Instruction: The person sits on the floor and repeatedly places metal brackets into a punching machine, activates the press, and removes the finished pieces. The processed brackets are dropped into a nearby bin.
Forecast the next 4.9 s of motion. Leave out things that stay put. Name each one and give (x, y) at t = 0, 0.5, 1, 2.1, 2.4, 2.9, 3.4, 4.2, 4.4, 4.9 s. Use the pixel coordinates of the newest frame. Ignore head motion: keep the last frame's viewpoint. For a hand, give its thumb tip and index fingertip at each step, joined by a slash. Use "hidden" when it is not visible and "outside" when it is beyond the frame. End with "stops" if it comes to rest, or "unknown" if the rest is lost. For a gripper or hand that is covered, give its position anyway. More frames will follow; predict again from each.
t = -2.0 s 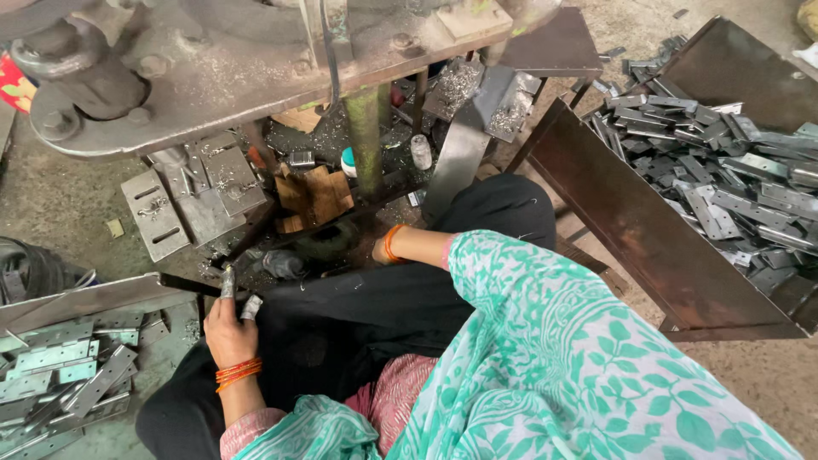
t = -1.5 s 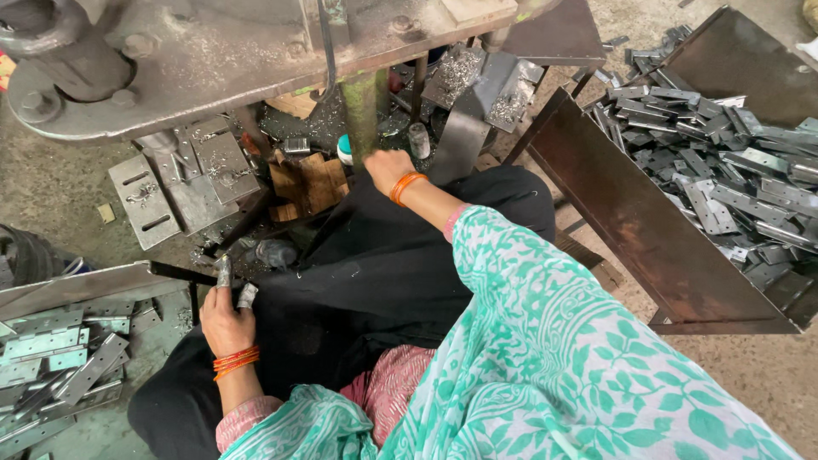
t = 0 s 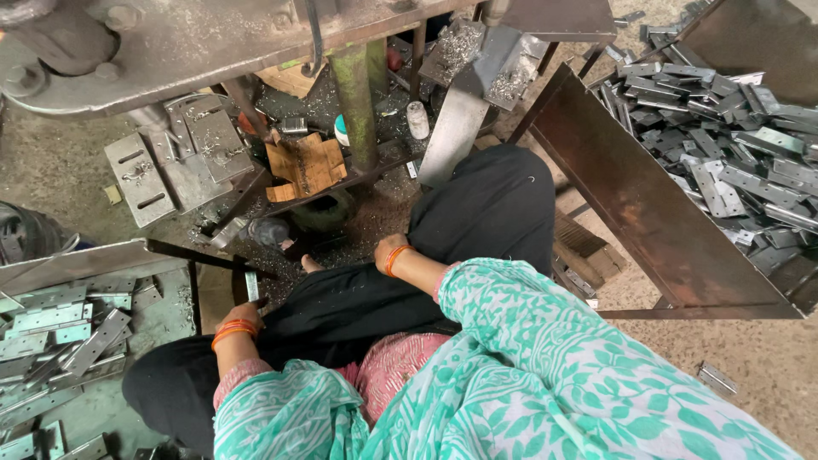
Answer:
left hand: (260, 323)/(255, 311) (254, 303)/(257, 275) (258, 311)/(262, 278) (303, 300)/(298, 281) (409, 257)/(416, 227) (575, 316)/(564, 293) (584, 334)/(565, 309) (590, 403)/(558, 362) (457, 358)/(442, 329) (262, 311)/(249, 306)
right hand: (382, 259)/(385, 259) (385, 273)/(388, 272) (383, 290)/(390, 281) (387, 277)/(386, 278) (385, 286)/(383, 284) (382, 296)/(377, 291) (388, 288)/(379, 283) (383, 290)/(379, 288) (385, 292)/(382, 289) (389, 287)/(379, 278)

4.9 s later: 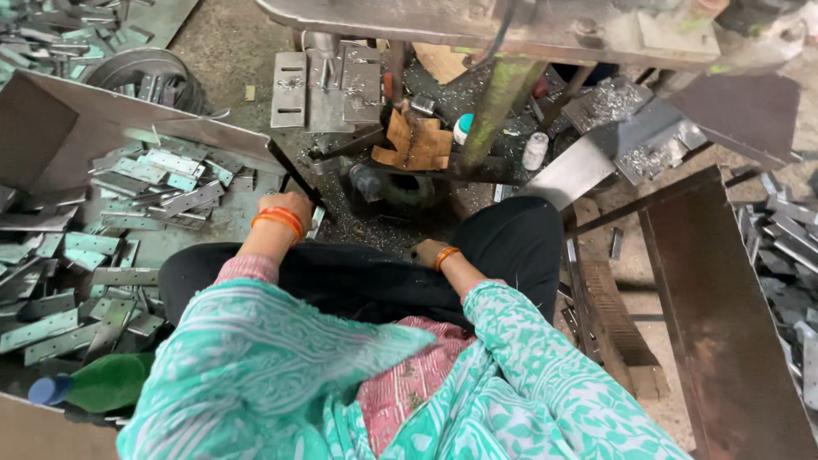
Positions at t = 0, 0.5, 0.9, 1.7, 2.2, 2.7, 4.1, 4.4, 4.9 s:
steel hinge bracket: hidden hidden hidden hidden hidden (162, 230) (332, 134) (334, 126) (329, 110)
bent metal lever with black handle: (366, 180) (366, 180) (366, 180) (366, 180) (366, 180) (323, 187) (341, 172) stops
left hand: (310, 224)/(301, 216) (317, 240)/(315, 237) (318, 176)/(318, 172) (348, 218)/(344, 213) (259, 211)/(254, 208) (208, 226)/(195, 240) (329, 151)/(303, 146) (328, 152)/(302, 147) (326, 150)/(326, 132)
right hand: (417, 263)/(411, 252) (425, 259)/(417, 254) (428, 214)/(426, 208) (441, 233)/(434, 217) (413, 209)/(405, 194) (340, 206)/(331, 173) (352, 200)/(340, 164) (352, 199)/(343, 164) (348, 193)/(356, 158)

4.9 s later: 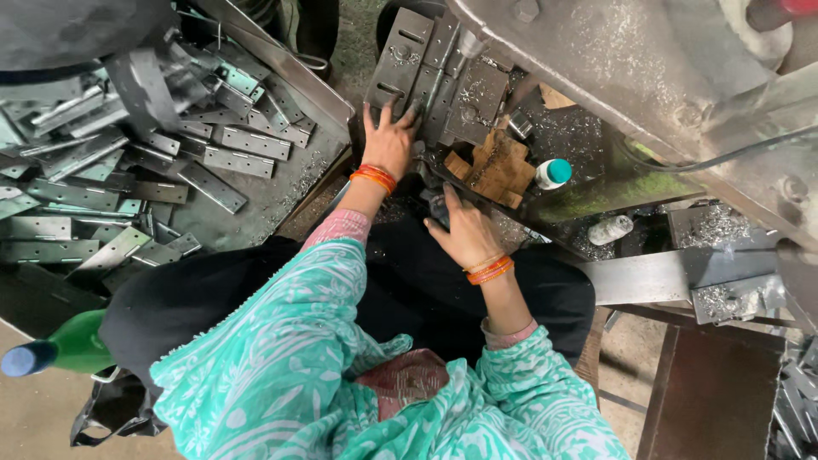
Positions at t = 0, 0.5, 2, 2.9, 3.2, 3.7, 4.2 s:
steel hinge bracket: (436, 95) (444, 89) (440, 70) (451, 59) (449, 61) stops
bent metal lever with black handle: (436, 201) (426, 231) (421, 231) (431, 210) (423, 226) (440, 208) (427, 239)
left hand: (410, 140)/(419, 118) (414, 131)/(420, 113) (425, 112)/(420, 104) (430, 100)/(429, 93) (434, 100)/(433, 93) (435, 109)/(433, 102) (438, 108)/(435, 101)
right hand: (429, 223)/(451, 182) (416, 262)/(438, 221) (410, 268)/(430, 225) (424, 242)/(441, 194) (415, 258)/(433, 211) (431, 228)/(442, 192) (418, 263)/(433, 220)

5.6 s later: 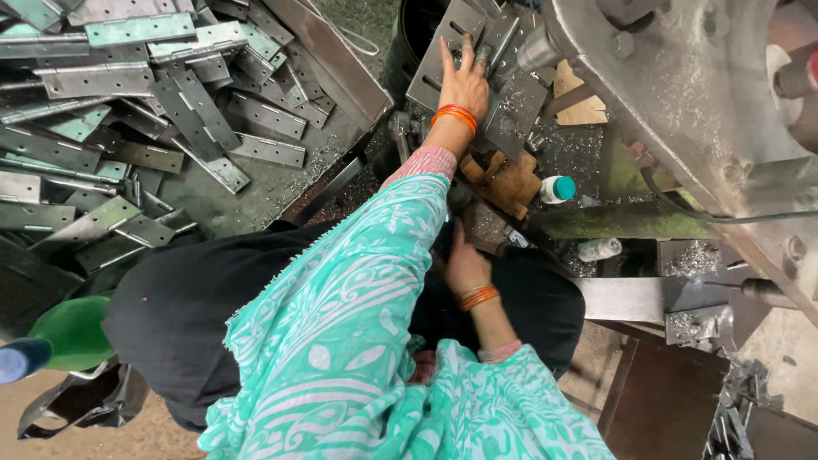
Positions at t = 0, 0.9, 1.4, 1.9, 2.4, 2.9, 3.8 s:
steel hinge bracket: (501, 50) (495, 48) (505, 54) (477, 89) (468, 117) (469, 144) (469, 92)
bent metal lever with black handle: (447, 230) (451, 220) (439, 229) (451, 215) (449, 215) (449, 227) (446, 202)
left hand: (484, 88)/(480, 73) (480, 82)/(475, 69) (479, 93)/(475, 79) (448, 138)/(443, 127) (444, 147)/(443, 137) (431, 128)/(425, 138) (439, 130)/(444, 118)
right hand: (437, 245)/(463, 211) (443, 241)/(465, 209) (427, 254)/(452, 223) (447, 233)/(469, 204) (443, 231)/(465, 208) (493, 167)/(496, 160) (433, 225)/(457, 191)

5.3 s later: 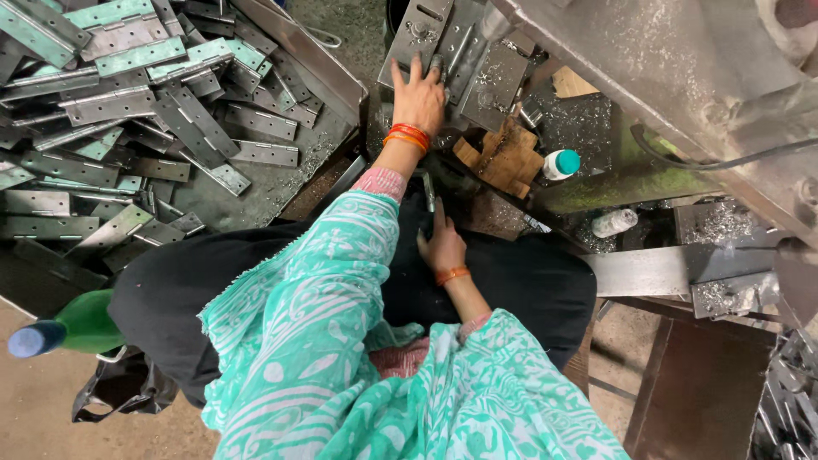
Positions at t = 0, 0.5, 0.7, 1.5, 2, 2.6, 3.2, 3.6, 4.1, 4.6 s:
steel hinge bracket: (458, 56) (462, 54) (466, 48) (473, 32) (328, 73) hidden hidden hidden hidden hidden
steel hinge bracket: hidden hidden hidden hidden hidden (151, 146) (348, 76) (449, 85) (455, 86) (461, 65)
bent metal lever with black handle: (429, 215) (434, 194) (427, 217) (429, 221) (423, 199) (422, 194) (436, 192) (439, 194) (430, 223) (436, 199)
left hand: (441, 94)/(435, 88) (447, 88)/(444, 82) (450, 86)/(446, 80) (451, 76)/(449, 66) (336, 119)/(321, 81) (209, 145)/(175, 153) (372, 117)/(348, 95) (439, 139)/(439, 133) (432, 142)/(452, 117) (445, 100)/(439, 98)
right hand: (420, 229)/(441, 192) (426, 211)/(442, 190) (413, 231)/(435, 195) (414, 237)/(437, 199) (416, 218)/(430, 191) (413, 214)/(430, 183) (426, 211)/(449, 180) (428, 211)/(447, 185) (419, 240)/(444, 199) (430, 218)/(447, 193)

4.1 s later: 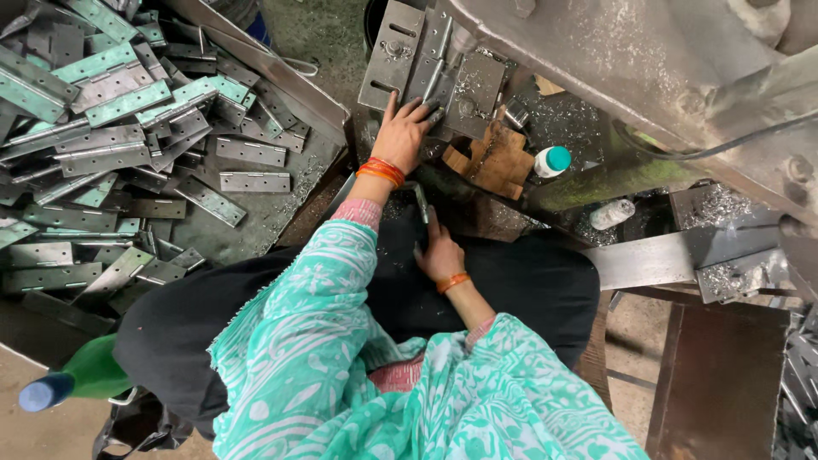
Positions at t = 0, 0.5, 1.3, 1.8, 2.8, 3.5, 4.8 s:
steel hinge bracket: (432, 87) (435, 66) (443, 55) (446, 41) (424, 99) (432, 132) (430, 79)
bent metal lever with black handle: (423, 224) (427, 199) (422, 221) (424, 216) (427, 194) (441, 214) (427, 204)
left hand: (416, 144)/(433, 117) (424, 101)/(418, 100) (429, 97)/(425, 90) (433, 74)/(426, 70) (406, 148)/(405, 134) (407, 128)/(395, 129) (416, 115)/(412, 109)
right hand: (413, 241)/(433, 199) (422, 219)/(437, 193) (409, 244)/(428, 203) (417, 237)/(435, 195) (420, 214)/(435, 186) (460, 154)/(470, 132) (419, 223)/(436, 186)

